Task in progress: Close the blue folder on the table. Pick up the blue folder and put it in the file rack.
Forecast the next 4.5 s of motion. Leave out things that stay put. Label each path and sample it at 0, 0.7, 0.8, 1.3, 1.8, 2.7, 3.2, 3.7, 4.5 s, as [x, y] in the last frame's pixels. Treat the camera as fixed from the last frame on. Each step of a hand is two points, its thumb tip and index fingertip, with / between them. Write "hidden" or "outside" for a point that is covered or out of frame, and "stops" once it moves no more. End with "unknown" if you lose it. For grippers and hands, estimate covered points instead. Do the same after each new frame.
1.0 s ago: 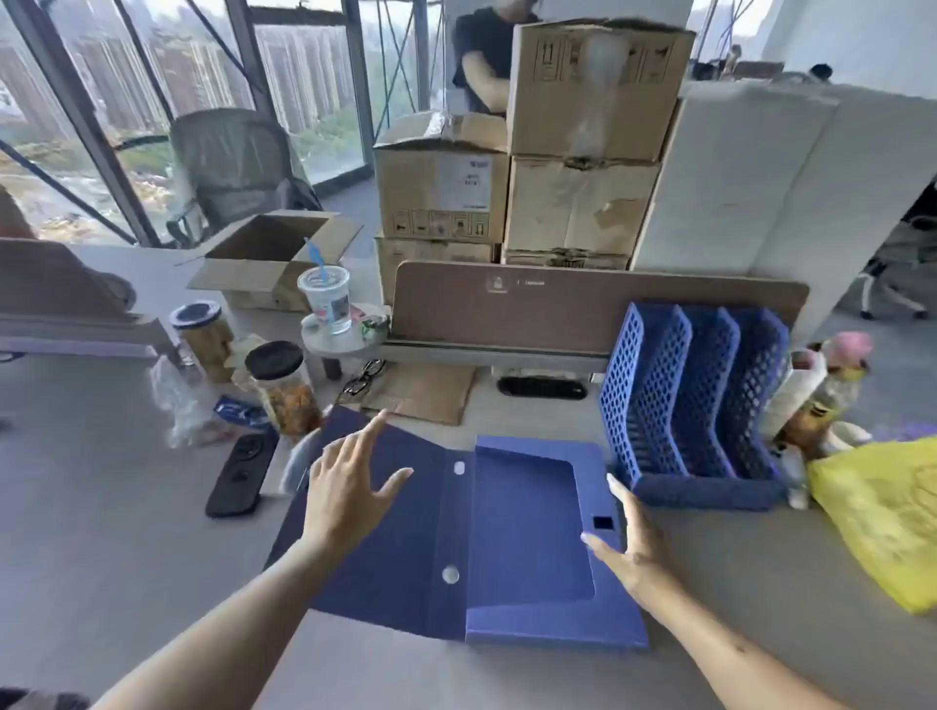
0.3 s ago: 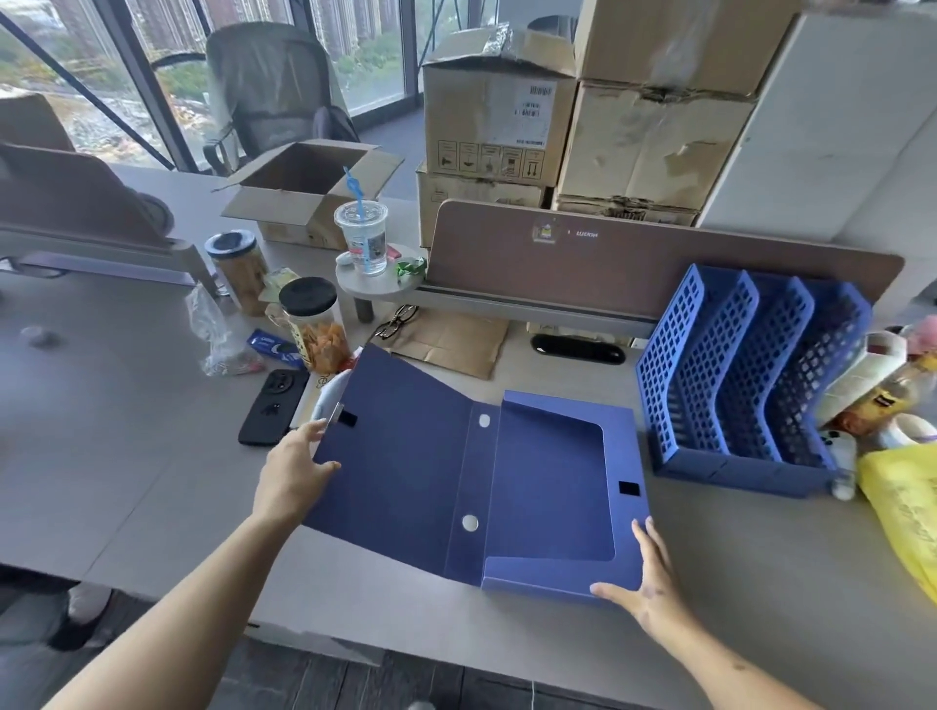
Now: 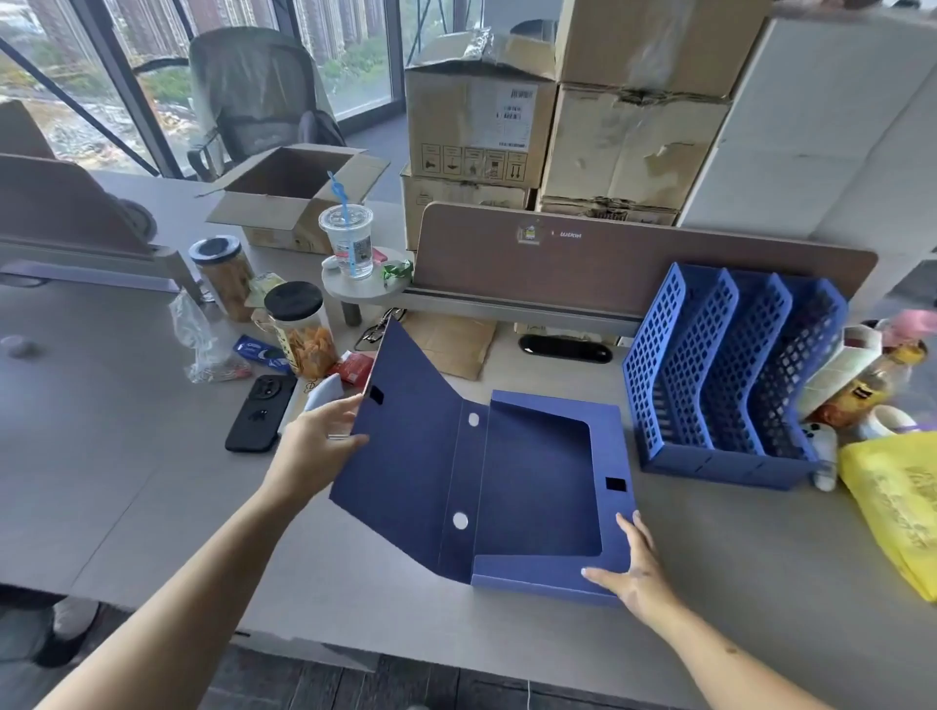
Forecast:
blue box folder: [505, 487] [548, 481] [550, 480] [560, 478] [569, 494] [566, 497] [559, 495] [586, 390] [808, 396]
left hand: [366, 437]/[366, 396] [547, 479]/[503, 427] [550, 484]/[483, 434] [579, 500]/[488, 447] [589, 521]/[511, 447] [548, 477]/[498, 434] [546, 477]/[490, 430] [556, 395]/[502, 334] [794, 330]/[727, 292]
right hand: [583, 571]/[615, 515] [597, 467]/[601, 435] [597, 488]/[612, 447] [610, 523]/[633, 481] [617, 548]/[640, 514] [634, 487]/[628, 497] [628, 479]/[630, 493] [665, 378]/[666, 377] [825, 380]/[899, 375]

